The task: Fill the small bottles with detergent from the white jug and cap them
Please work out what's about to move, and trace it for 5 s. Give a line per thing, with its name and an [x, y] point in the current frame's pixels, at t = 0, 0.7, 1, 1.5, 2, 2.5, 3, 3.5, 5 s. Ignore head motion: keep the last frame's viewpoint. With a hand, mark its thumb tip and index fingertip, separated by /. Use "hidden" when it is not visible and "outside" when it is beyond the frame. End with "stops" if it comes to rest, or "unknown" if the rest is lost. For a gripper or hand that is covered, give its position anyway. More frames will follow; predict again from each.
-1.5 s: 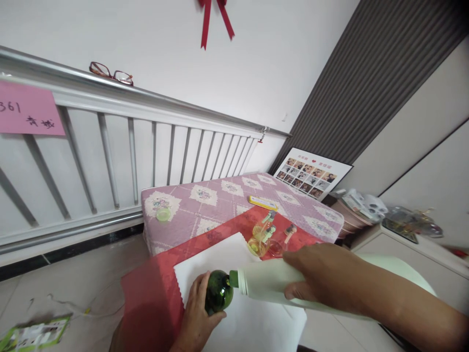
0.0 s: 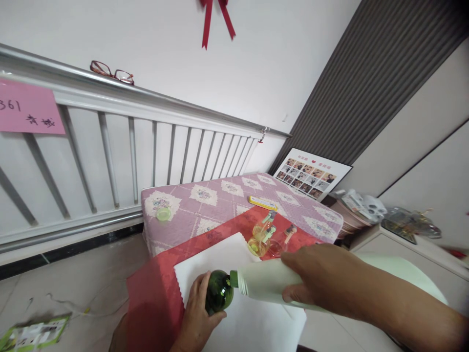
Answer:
white detergent jug: [328, 284] [328, 283] [327, 283] [327, 282] [321, 302] [268, 251] [240, 243] stops
black pump cap: hidden hidden hidden hidden hidden hidden [273, 278] [273, 278] [263, 260]
right hand: [292, 290]/[294, 282] [290, 291]/[292, 281] [287, 290]/[290, 280] [288, 290]/[290, 281] [301, 295]/[302, 291] [277, 246]/[274, 241] [248, 254]/[248, 251] [274, 273]/[274, 270] [255, 263]/[256, 251]

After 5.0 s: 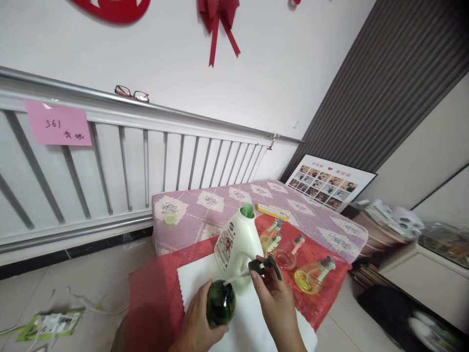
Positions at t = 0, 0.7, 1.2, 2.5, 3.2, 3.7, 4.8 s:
small dark green bottle: [220, 303] [221, 305] [222, 305] [221, 308] [219, 304] [220, 305] [237, 341]
black pump cap: [261, 266] [236, 279] [235, 285] [236, 292] [230, 289] [236, 293] [254, 330]
left hand: [218, 327]/[211, 281] [218, 329]/[211, 283] [218, 331]/[212, 283] [217, 332]/[212, 285] [219, 327]/[212, 282] [220, 330]/[214, 282] outside/[227, 309]
right hand: [252, 268]/[255, 258] [229, 283]/[230, 271] [228, 292]/[226, 278] [228, 298]/[226, 284] [227, 300]/[222, 277] [232, 302]/[225, 285] [250, 341]/[244, 328]

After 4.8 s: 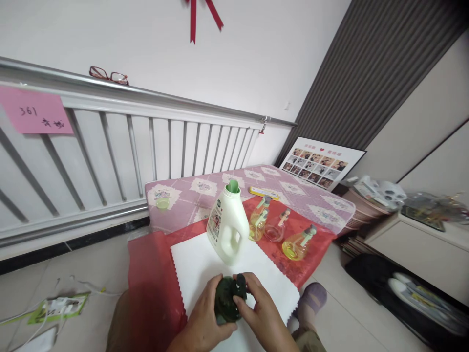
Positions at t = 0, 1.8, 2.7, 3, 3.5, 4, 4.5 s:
left hand: [228, 328]/[219, 276] [193, 338]/[202, 326] [233, 296]/[234, 279] [232, 297]/[232, 279] [232, 297]/[230, 278] [227, 299]/[230, 280] [230, 295]/[231, 277]
right hand: [236, 295]/[231, 286] [235, 297]/[229, 283] [234, 294]/[230, 287] [237, 291]/[233, 275] [237, 298]/[229, 286] [237, 298]/[232, 285] [236, 298]/[231, 270]

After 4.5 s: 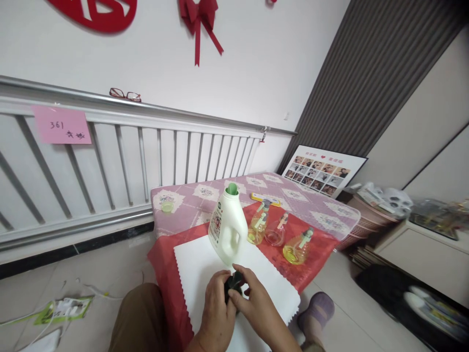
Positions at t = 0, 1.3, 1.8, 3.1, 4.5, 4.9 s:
left hand: [229, 291]/[230, 275] [226, 290]/[227, 276] [224, 292]/[223, 272] [229, 301]/[221, 270] unknown
right hand: [234, 292]/[230, 267] [230, 286]/[235, 286] [231, 288]/[229, 282] [231, 290]/[227, 281] unknown

